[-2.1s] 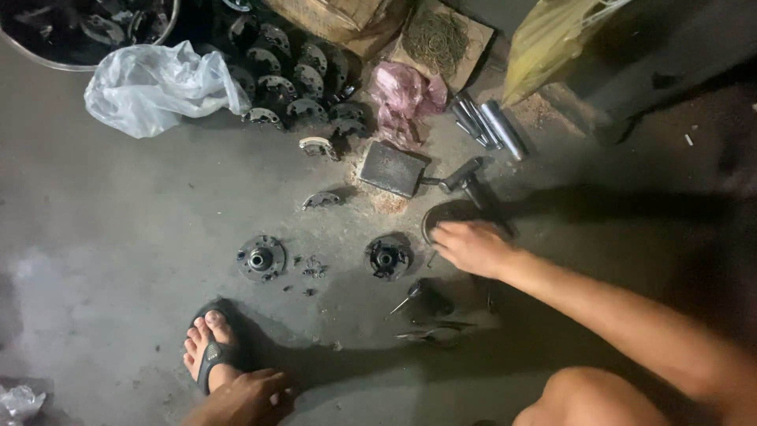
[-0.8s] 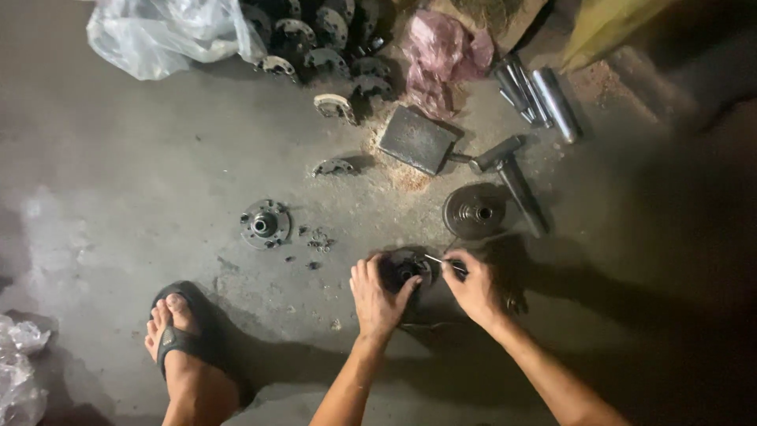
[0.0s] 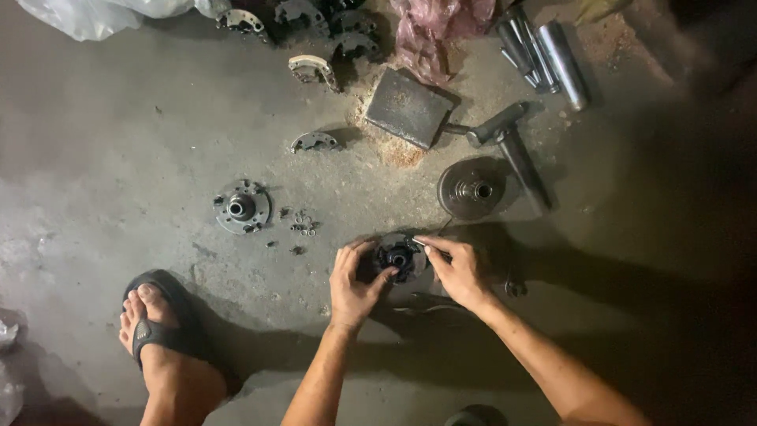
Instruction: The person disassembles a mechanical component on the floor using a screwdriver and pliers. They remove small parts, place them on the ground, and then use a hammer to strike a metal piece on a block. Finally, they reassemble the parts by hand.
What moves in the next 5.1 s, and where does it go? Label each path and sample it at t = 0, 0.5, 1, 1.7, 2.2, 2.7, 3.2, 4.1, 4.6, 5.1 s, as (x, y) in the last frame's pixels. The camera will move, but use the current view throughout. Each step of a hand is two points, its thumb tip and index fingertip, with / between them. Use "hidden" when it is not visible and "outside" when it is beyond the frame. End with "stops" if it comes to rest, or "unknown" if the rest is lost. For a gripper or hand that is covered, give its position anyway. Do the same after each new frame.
small screwdriver: (434, 248) (430, 247) (425, 245) (425, 248) (421, 247) hidden hidden (415, 257) (417, 255) hidden
left hand: (394, 268)/(371, 243) (389, 284)/(369, 247) (386, 279)/(356, 246) (377, 271)/(357, 240) (377, 250)/(366, 224) (392, 264)/(377, 225) (407, 257)/(381, 227) (410, 258)/(382, 232) stops
right hand: (427, 249)/(417, 239) (427, 248)/(418, 237) (424, 246)/(416, 235) (430, 250)/(423, 240) (424, 253)/(420, 245) (429, 257)/(424, 250) (430, 262)/(422, 250) (419, 263)/(417, 254) (429, 259)/(423, 248) (434, 267)/(424, 248)

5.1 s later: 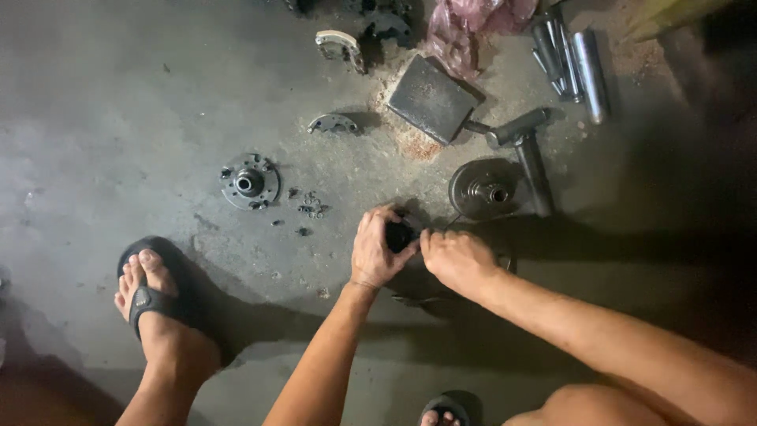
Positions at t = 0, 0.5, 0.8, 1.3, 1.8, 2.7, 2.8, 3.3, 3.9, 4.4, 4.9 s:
black clutch assembly: (400, 232) (404, 234) (404, 235) (408, 236) (407, 237) (409, 245) (410, 246) (415, 246) (409, 245) (408, 244) (414, 253)
left hand: (416, 245)/(395, 218) (418, 242)/(404, 209) (421, 240)/(403, 210) (409, 240)/(404, 209) (396, 233)/(399, 209) (400, 245)/(393, 224) (399, 246)/(392, 226) (420, 249)/(403, 219) (424, 243)/(409, 221) (422, 238)/(405, 225) (431, 267)/(381, 228)
right hand: (441, 252)/(432, 232) (430, 253)/(427, 230) (429, 253)/(425, 229) (436, 250)/(433, 227) (418, 230)/(429, 226) (425, 227)/(427, 230) (428, 228)/(430, 230) (441, 238)/(435, 230) (434, 246)/(430, 230) (427, 245)/(427, 226) (435, 221)/(435, 203)

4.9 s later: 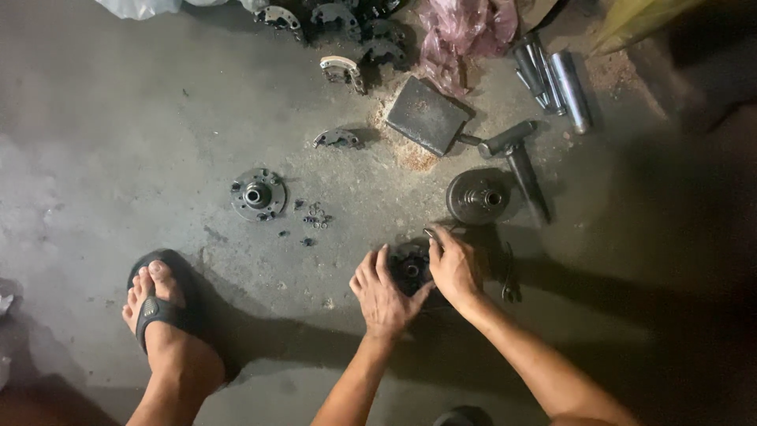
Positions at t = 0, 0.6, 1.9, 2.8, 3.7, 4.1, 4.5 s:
black clutch assembly: (412, 269) (422, 255) (400, 252) (391, 259) stops
small screwdriver: (435, 239) (451, 248) (430, 244) (428, 255) (432, 252) (433, 251) (431, 257)
left hand: (429, 283)/(380, 245) (420, 296)/(403, 231) (409, 255)/(390, 224) (405, 260)/(370, 237) (399, 250)/(391, 235) (402, 259)/(390, 240) (405, 256)/(391, 235)
right hand: (432, 239)/(431, 221) (442, 246)/(441, 235) (423, 241)/(417, 234) (419, 249)/(415, 240) (431, 253)/(419, 242) (426, 247)/(421, 238) (423, 253)/(418, 244)

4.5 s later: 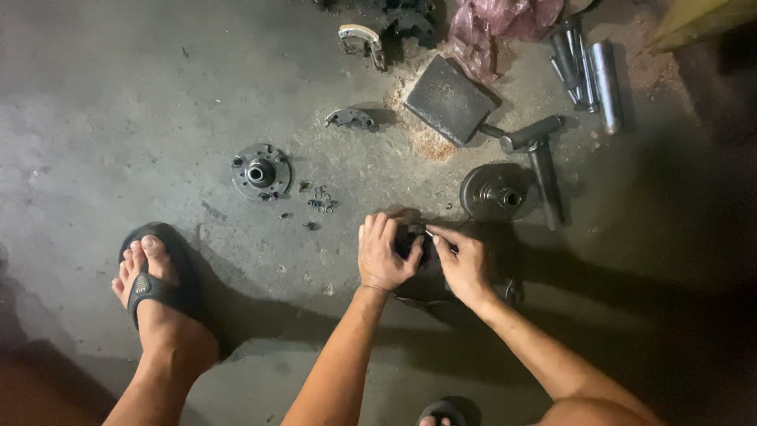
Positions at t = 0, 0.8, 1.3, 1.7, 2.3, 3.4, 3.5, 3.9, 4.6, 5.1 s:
black clutch assembly: (409, 241) (408, 244) (409, 243) (409, 245) (411, 250) (408, 249) (408, 251) (409, 252) (418, 249) (436, 240)
small screwdriver: (444, 241) (429, 242) (439, 241) hidden hidden hidden hidden (434, 248) (460, 227) (480, 239)
left hand: (419, 240)/(407, 217) (417, 243)/(405, 227) (419, 242)/(405, 226) (417, 245)/(403, 228) (419, 248)/(402, 233) (421, 246)/(408, 234) (420, 247)/(408, 235) (423, 246)/(408, 235) (428, 247)/(410, 222) (434, 262)/(416, 210)
right hand: (436, 238)/(431, 227) (430, 239)/(428, 232) (432, 237)/(428, 230) (430, 237)/(429, 230) (437, 243)/(430, 231) (426, 248)/(428, 241) (426, 243)/(430, 239) (432, 244)/(433, 239) (456, 225)/(457, 215) (472, 233)/(472, 223)

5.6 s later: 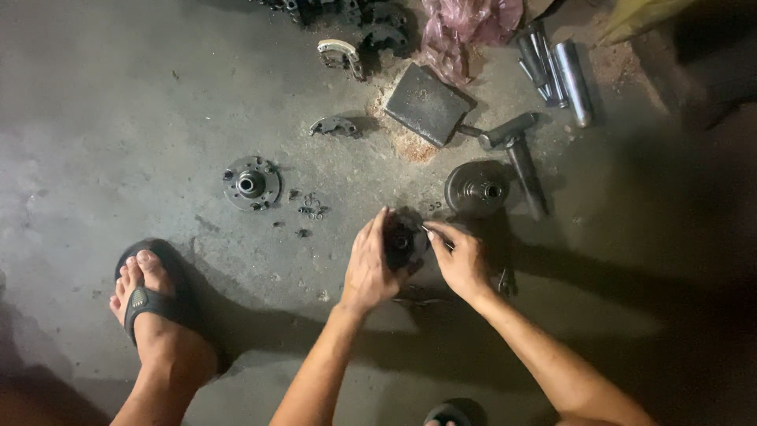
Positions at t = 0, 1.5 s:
left hand: (413, 264)/(375, 208) (414, 250)/(390, 221)
right hand: (433, 234)/(430, 224) (421, 244)/(420, 239)

